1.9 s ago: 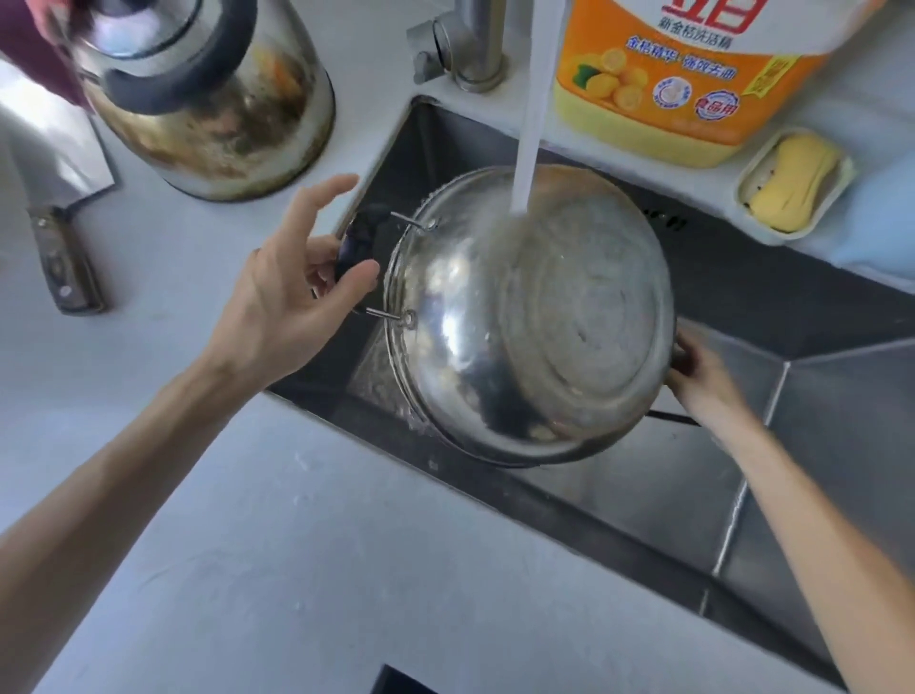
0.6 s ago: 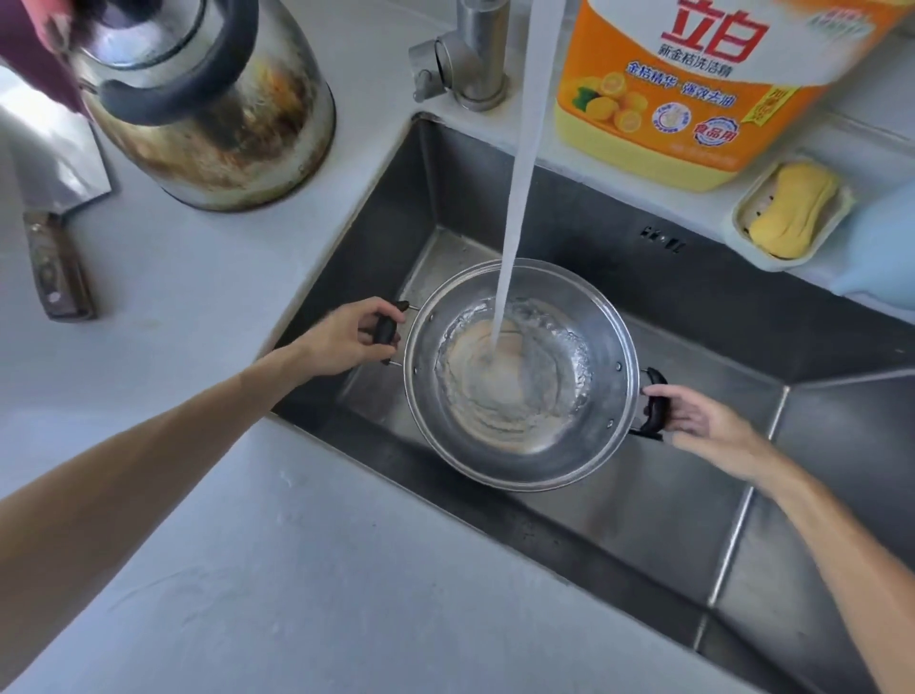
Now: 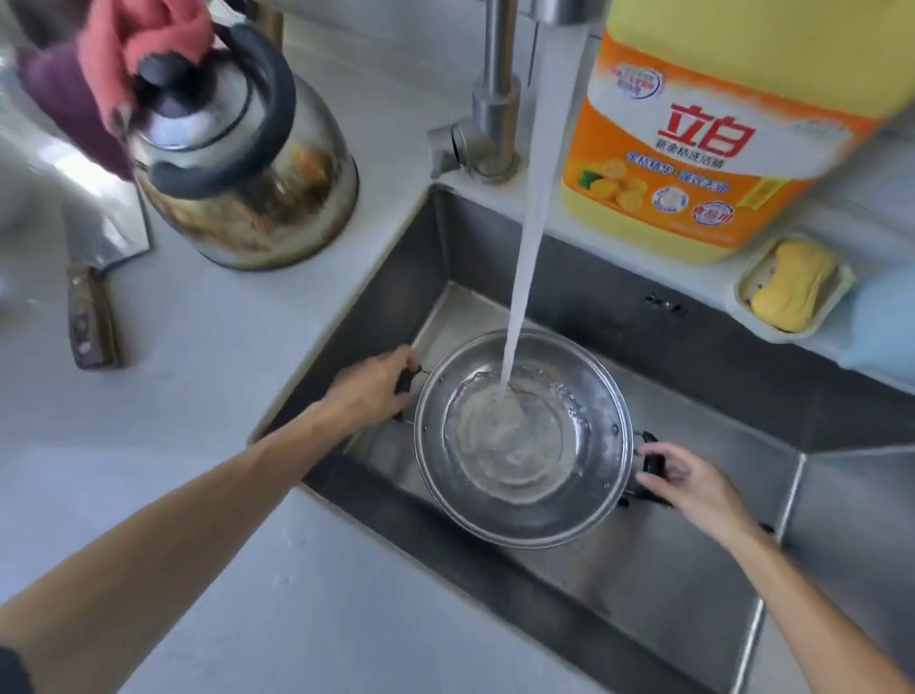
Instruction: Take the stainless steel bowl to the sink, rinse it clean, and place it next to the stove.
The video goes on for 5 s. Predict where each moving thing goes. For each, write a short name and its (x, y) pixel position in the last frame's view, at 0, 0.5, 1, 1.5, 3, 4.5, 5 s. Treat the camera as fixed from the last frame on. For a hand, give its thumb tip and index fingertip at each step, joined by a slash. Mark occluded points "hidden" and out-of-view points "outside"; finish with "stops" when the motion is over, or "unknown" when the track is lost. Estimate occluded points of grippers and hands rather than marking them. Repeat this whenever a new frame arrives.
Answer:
stainless steel bowl with two black handles: (523, 438) (523, 433) (519, 430) (561, 390) hidden hidden hidden
left hand: (412, 391)/(410, 364) (453, 195)/(457, 166) (397, 402)/(411, 386) (410, 394)/(434, 376) unknown
right hand: (637, 480)/(631, 451) (636, 477)/(634, 455) (639, 481)/(636, 458) (715, 466)/(724, 466) unknown

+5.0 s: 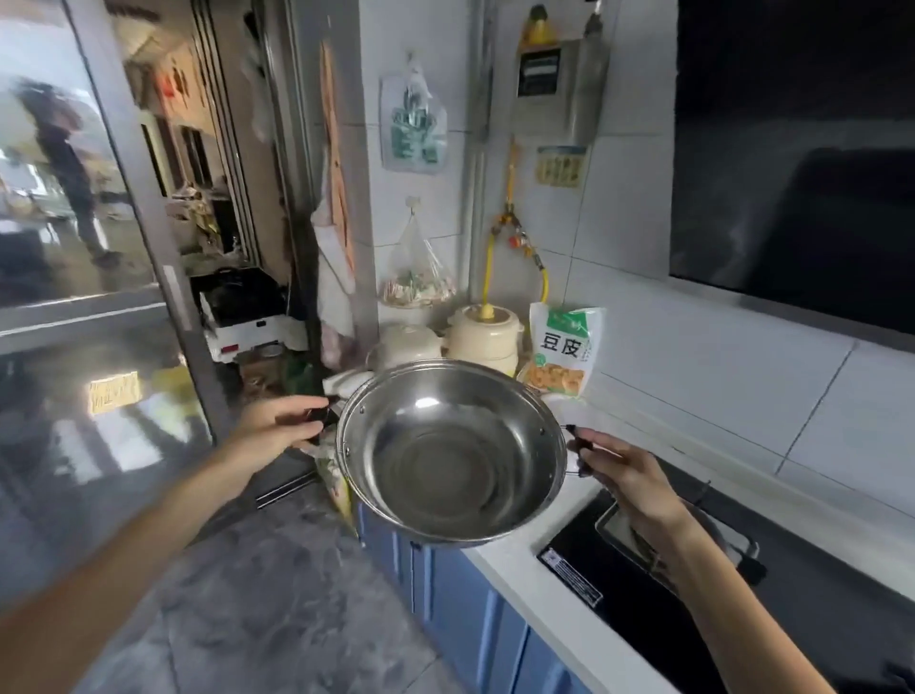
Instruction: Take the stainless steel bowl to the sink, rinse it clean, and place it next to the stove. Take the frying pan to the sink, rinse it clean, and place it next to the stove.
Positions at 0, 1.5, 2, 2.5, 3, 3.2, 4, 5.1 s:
stainless steel bowl with two black handles: (450, 452) (473, 461) (375, 468) (375, 468) (375, 468) (375, 468) hidden hidden
left hand: (322, 428)/(330, 400) (452, 415)/(459, 412) (348, 220)/(355, 234) (237, 157)/(284, 176) (227, 196)/(281, 185) (268, 254)/(340, 232) unknown
right hand: (579, 454)/(573, 433) (559, 506)/(569, 501) (434, 281)/(508, 231) (375, 243)/(477, 195) (295, 327)/(407, 260) (279, 483)/(449, 426) unknown

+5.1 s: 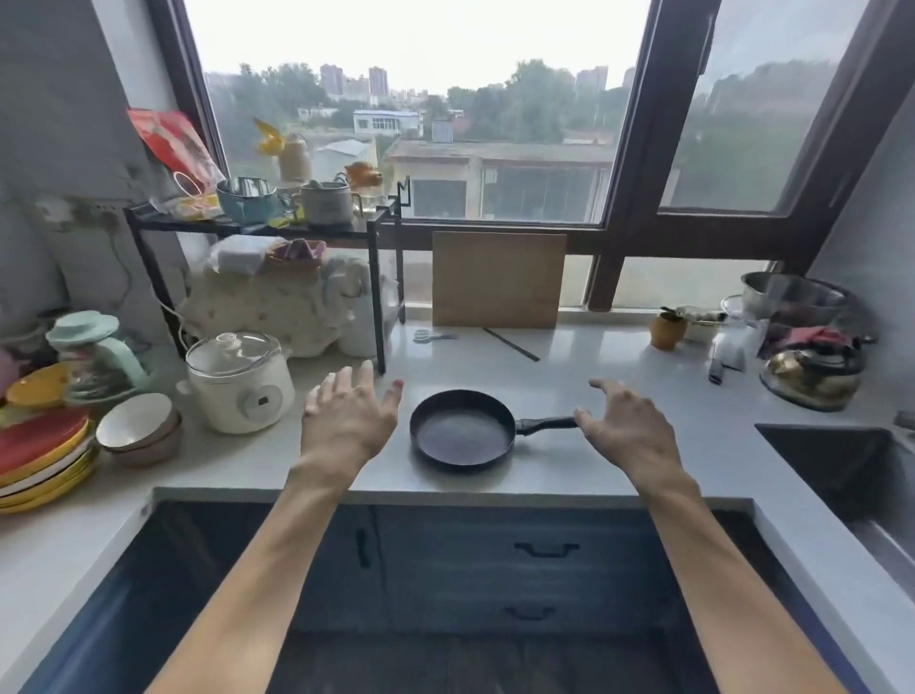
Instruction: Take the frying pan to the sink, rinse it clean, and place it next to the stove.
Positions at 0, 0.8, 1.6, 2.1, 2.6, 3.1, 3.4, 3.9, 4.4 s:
black frying pan: (462, 429) (461, 419) (495, 407) (714, 408) (901, 451) (874, 517) (840, 538) (833, 545) (824, 554)
left hand: (394, 377)/(365, 356) (417, 418)/(417, 414) (451, 399)/(457, 381) (653, 388)/(668, 376) (834, 406)/(858, 400) (832, 465)/(845, 467) (802, 488)/(812, 491) (805, 500)/(808, 498) outside
right hand: (578, 405)/(590, 377) (523, 423)/(519, 412) (557, 422)/(554, 410) (797, 452)/(796, 436) outside outside (900, 596)/(912, 591) (886, 606)/(901, 598) (882, 609)/(901, 599)

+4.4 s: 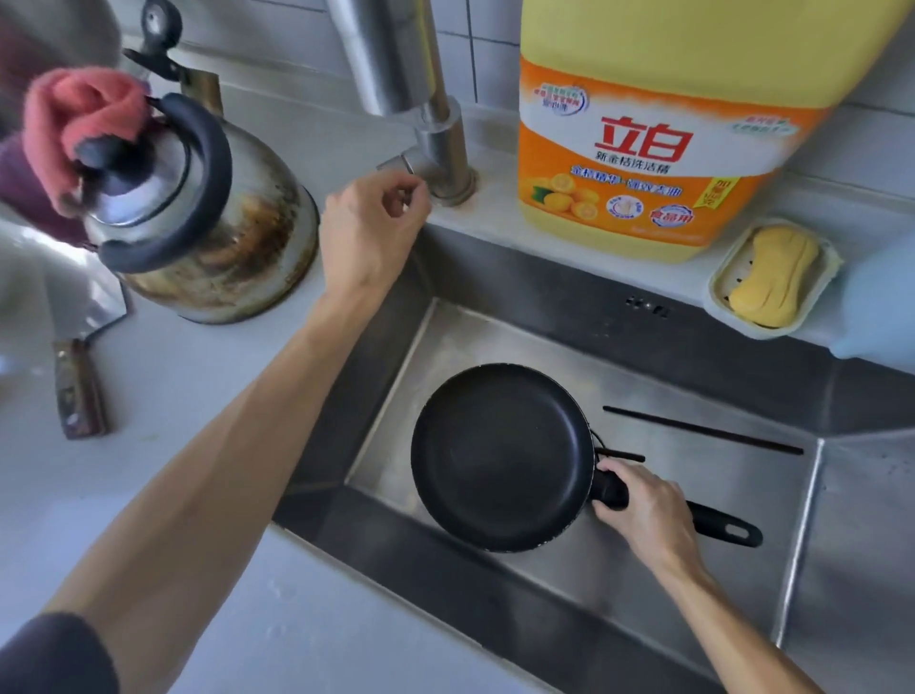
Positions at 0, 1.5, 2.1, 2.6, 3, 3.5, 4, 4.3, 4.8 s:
black frying pan: (502, 456) (525, 404) (491, 422) (518, 412) (506, 447) (541, 427) (497, 412) (521, 445) (549, 361)
metal faucet lever: (399, 182) (390, 199) stops
left hand: (421, 182)/(426, 182) (430, 446)/(455, 400) (396, 436)/(401, 355) (408, 486)/(401, 334) (417, 503)/(421, 373) (441, 509)/(430, 391) (392, 474)/(392, 335) (419, 489)/(420, 381) (424, 398)/(422, 343)
right hand: (599, 512)/(601, 474) (662, 437)/(659, 394) (619, 492)/(620, 445) (653, 496)/(648, 384) (619, 520)/(613, 408) (664, 486)/(665, 341) (614, 485)/(625, 402) (633, 518)/(609, 413) (673, 442)/(683, 365)

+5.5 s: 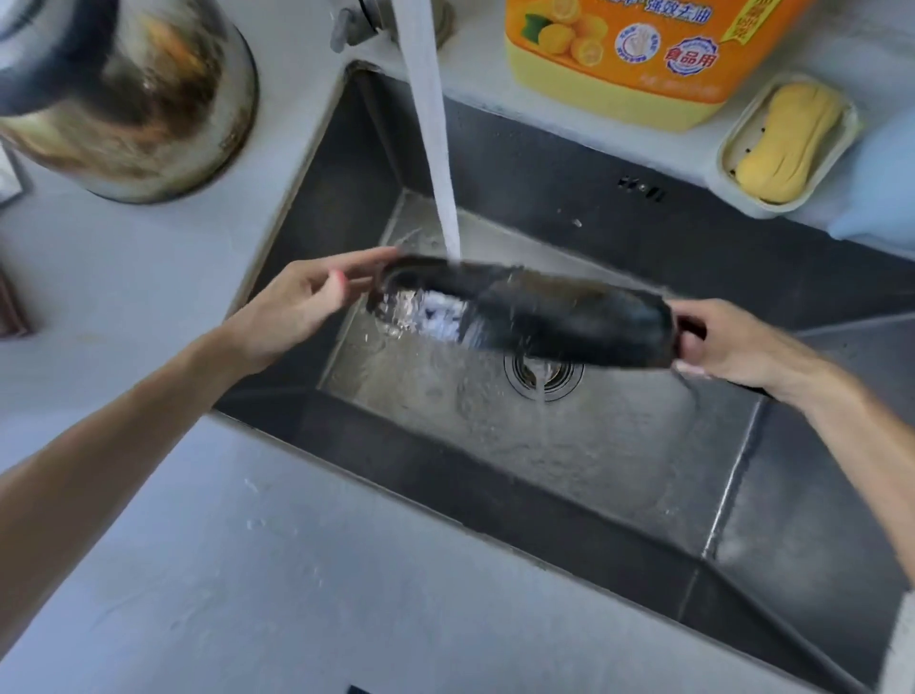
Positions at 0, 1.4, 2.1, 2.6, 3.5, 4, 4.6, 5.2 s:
black frying pan: (522, 310) (469, 290) (480, 340) (467, 359) (490, 331) (484, 348) (483, 350) (491, 351)
left hand: (380, 271)/(407, 256) (369, 383)/(336, 219) (394, 438)/(397, 284) (354, 366)/(363, 250) (389, 334)/(400, 264) (398, 339)/(412, 277) (360, 46)/(368, 68) (400, 358)/(422, 308)
right hand: (661, 323)/(614, 334) (581, 381)/(603, 217) (615, 402)/(579, 231) (569, 429)/(575, 298) (561, 410)/(593, 294) (546, 414)/(576, 308) (546, 412)/(573, 303) (560, 419)/(584, 312)

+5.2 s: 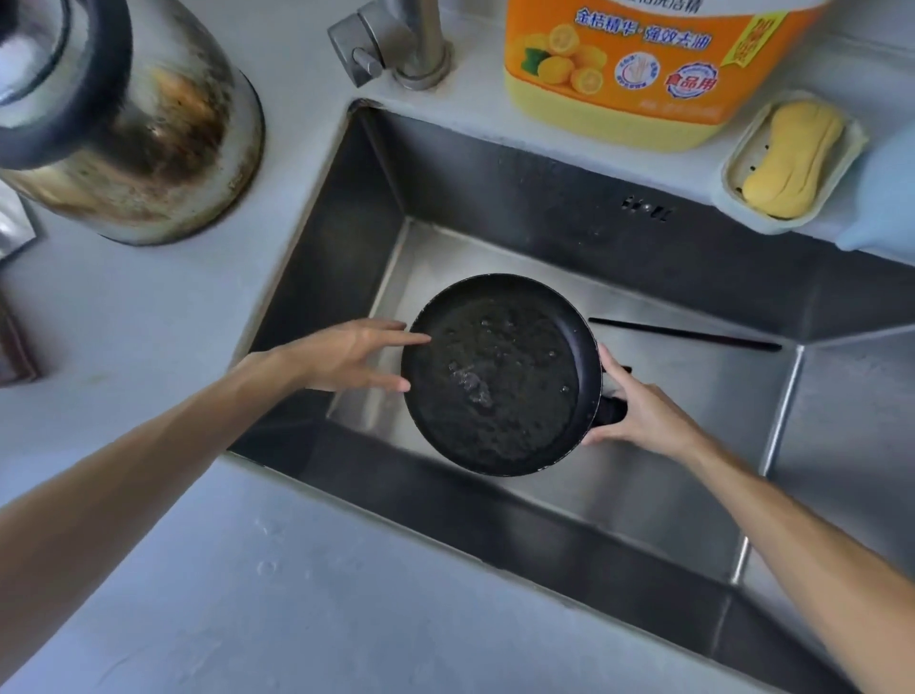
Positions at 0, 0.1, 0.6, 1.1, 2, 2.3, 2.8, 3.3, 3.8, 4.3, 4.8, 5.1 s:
black frying pan: (502, 375) (504, 369) (563, 359) (572, 293) hidden hidden hidden hidden hidden hidden hidden hidden
left hand: (409, 387)/(430, 335) (414, 374)/(434, 320) (454, 424)/(464, 321) (394, 380)/(420, 226) (641, 205)/outside unknown
right hand: (575, 443)/(595, 333) (586, 447)/(605, 337) (683, 424)/(691, 250) (693, 418)/(813, 227) unknown

